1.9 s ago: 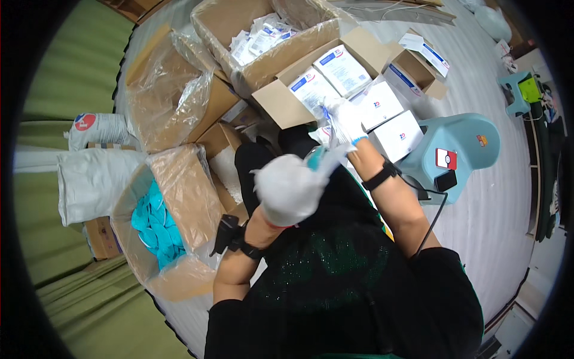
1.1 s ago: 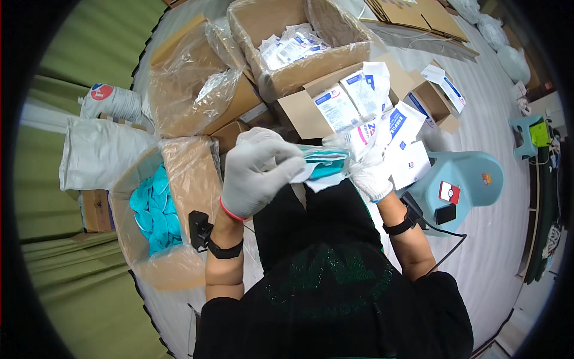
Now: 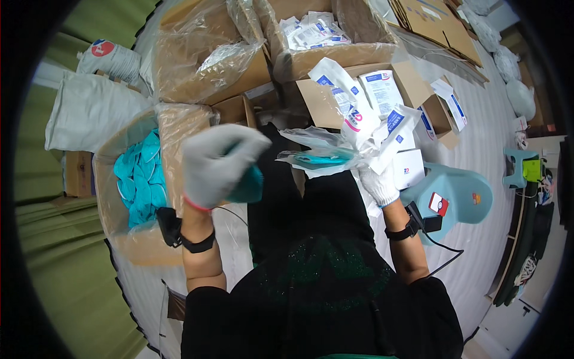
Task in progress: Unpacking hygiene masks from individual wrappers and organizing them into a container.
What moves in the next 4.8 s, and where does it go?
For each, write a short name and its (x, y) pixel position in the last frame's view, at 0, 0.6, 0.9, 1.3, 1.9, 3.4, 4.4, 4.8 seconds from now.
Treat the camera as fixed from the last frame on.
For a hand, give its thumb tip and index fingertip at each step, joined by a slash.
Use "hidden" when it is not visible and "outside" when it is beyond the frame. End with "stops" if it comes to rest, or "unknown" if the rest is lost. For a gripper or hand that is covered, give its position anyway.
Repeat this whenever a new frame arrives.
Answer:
white and blue mask wrappers: (332, 151) (341, 102) (350, 8) (256, 19) hidden hidden hidden hidden
bunch of teal masks: (245, 181) (192, 120) (203, 139) (220, 123) (237, 122) (277, 107) (279, 118) (268, 113)
bunch of white elastic straps: hidden (209, 145) (214, 148) (215, 142) (248, 155) (296, 146) (296, 172) (285, 159)
left hand: (254, 145)/(253, 138) (167, 133)/(177, 132) (174, 142)/(186, 146) (181, 126)/(199, 126) (198, 106)/(214, 113) (277, 95)/(275, 101) (262, 133)/(283, 135) (247, 114)/(252, 106)
right hand: (358, 159)/(356, 147) (368, 127)/(365, 120) (364, 24)/(367, 28) (248, 102)/(247, 95) (250, 145)/(245, 131) (315, 95)/(317, 111) (298, 119)/(294, 115) (278, 131)/(272, 138)

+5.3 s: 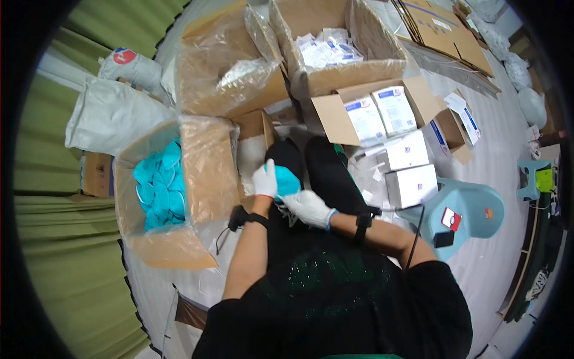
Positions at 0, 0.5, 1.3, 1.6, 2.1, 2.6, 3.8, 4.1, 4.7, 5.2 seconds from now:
bunch of teal masks: (283, 181) (264, 181) hidden hidden hidden hidden hidden hidden hidden hidden
bunch of white elastic straps: (285, 211) (413, 181) (359, 167) (368, 157) (358, 156) (342, 165) (337, 164) (340, 161) (317, 168) (317, 167)
left hand: (269, 160)/(271, 170) (243, 169)/(245, 173) (351, 178)/(343, 141) (355, 172)/(354, 175) (335, 182)/(336, 199) (330, 175)/(342, 190) (326, 173)/(329, 186) (311, 174)/(308, 190) (308, 178)/(305, 189) (314, 187)/(310, 194)
right hand: (287, 199)/(293, 212) (417, 159)/(414, 174) (372, 126)/(365, 141) (393, 115)/(383, 125) (393, 113)/(380, 124) (362, 125)/(351, 132) (363, 131)/(353, 138) (377, 135)/(370, 141) (316, 167)/(312, 180) (316, 172)/(317, 184)

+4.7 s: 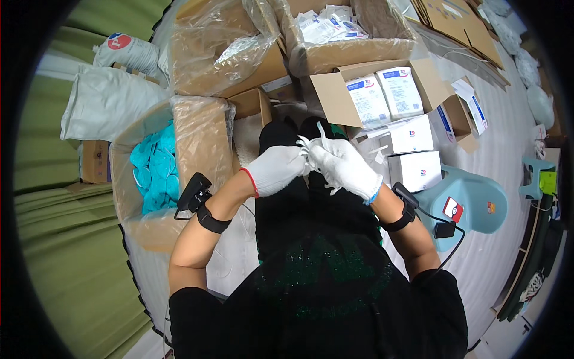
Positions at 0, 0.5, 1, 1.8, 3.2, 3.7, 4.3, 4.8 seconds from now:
bunch of white elastic straps: (314, 151) (314, 150) (339, 178) (384, 139) (338, 227) (388, 177) (364, 152) (341, 186)
left hand: (304, 161)/(301, 172) (310, 171)/(305, 178) (326, 208)/(326, 210) (246, 154)/(241, 148) (298, 247)/(294, 245) (210, 157)/(217, 168) (352, 175)/(354, 170) (330, 200)/(325, 209)
right hand: (312, 149)/(308, 163) (313, 156)/(314, 167) (324, 193)/(335, 200) (406, 92)/(410, 113) (333, 254)/(355, 245) (395, 148)/(391, 155) (381, 112)/(379, 125) (335, 199)/(339, 197)

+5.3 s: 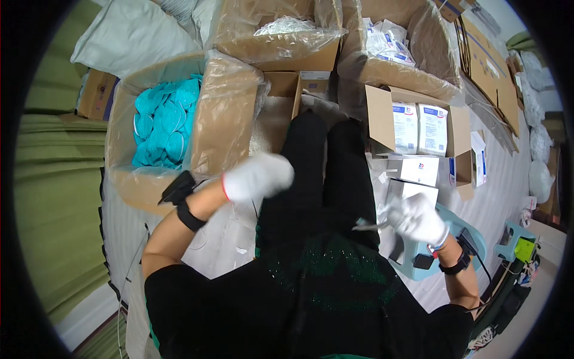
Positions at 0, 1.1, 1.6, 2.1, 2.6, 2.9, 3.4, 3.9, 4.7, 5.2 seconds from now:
bunch of white elastic straps: (378, 220) (356, 154) (265, 76) hidden hidden hidden hidden hidden hidden hidden
white and blue mask wrappers: (432, 129) (432, 129) (432, 129) (438, 127) (437, 120) (446, 128) (406, 120) (346, 198) (347, 205) (361, 198)
left hand: (285, 181)/(281, 180) (356, 168)/(349, 147) (287, 53)/(292, 59) (267, 57)/(265, 54) (273, 23)/(264, 19) (295, 59)/(298, 43) (396, 126)/(396, 117) (356, 179)/(353, 173) (341, 201)/(342, 196) (345, 199)/(346, 192)
right hand: (393, 212)/(391, 213) (387, 147)/(358, 151) (363, 175)/(354, 170) (422, 130)/(438, 127) (432, 130)/(434, 131) (447, 130)/(445, 136) (384, 153)/(392, 138) (366, 162)/(363, 164) (376, 162)/(367, 166) (368, 179)/(362, 181)

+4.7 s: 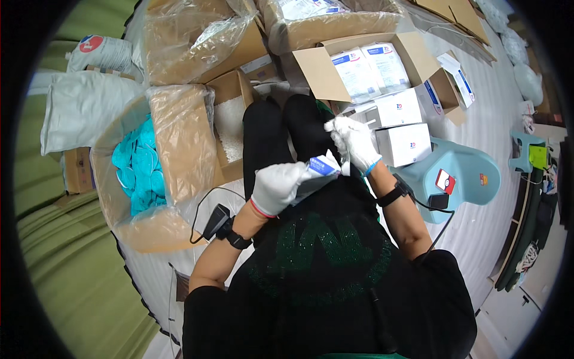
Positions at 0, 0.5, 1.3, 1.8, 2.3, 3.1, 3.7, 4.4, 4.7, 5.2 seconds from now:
white and blue mask wrappers: (312, 178) (321, 165) (334, 163) (327, 100) (355, 87) (406, 70) (397, 76) (380, 102) (386, 108) (384, 124)
teal folded mask: hidden hidden hidden hidden hidden (371, 69) (347, 68) (347, 68) hidden hidden
left hand: (308, 175)/(306, 170) (311, 171)/(309, 164) (323, 185)/(318, 180) (285, 72)/(297, 67) (319, 68)/(327, 64) (334, 74)/(340, 85) (372, 84)/(381, 98) (369, 98)/(367, 88) (361, 76)/(364, 72) (369, 98)/(375, 90)
right hand: (337, 122)/(330, 129) (331, 142)/(328, 146) (319, 122)/(324, 124) (380, 108)/(372, 110) (399, 96)/(400, 91) (428, 78)/(425, 79) (412, 98)/(412, 102) (406, 112)/(401, 118) (407, 120)/(401, 119) (407, 128)/(403, 129)

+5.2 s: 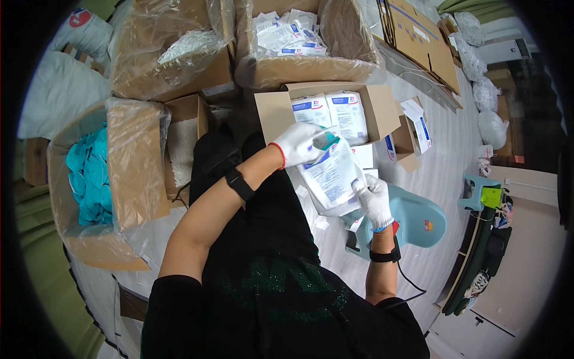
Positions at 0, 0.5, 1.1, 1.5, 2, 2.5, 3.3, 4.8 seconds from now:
white and blue mask wrappers: (333, 175) (395, 139) (285, 29) stops
teal folded mask: (329, 141) (315, 125) (312, 135) stops
white and blue mask packets: (347, 117) (347, 117) (347, 117) (341, 119) (347, 112) (370, 126) (271, 208) (224, 189)
left hand: (322, 153)/(329, 144) (303, 115)/(295, 103) (310, 160)/(319, 150) (313, 152)/(316, 142) (313, 150)/(315, 140) (328, 129)/(325, 109) (282, 176)/(276, 174) (218, 135)/(216, 149)
right hand: (355, 183)/(351, 182) (403, 156)/(397, 153) (342, 78)/(351, 86) (333, 118)/(349, 103) (353, 113)/(358, 110) (378, 125)/(377, 117) (290, 165)/(294, 166) (230, 185)/(226, 198)

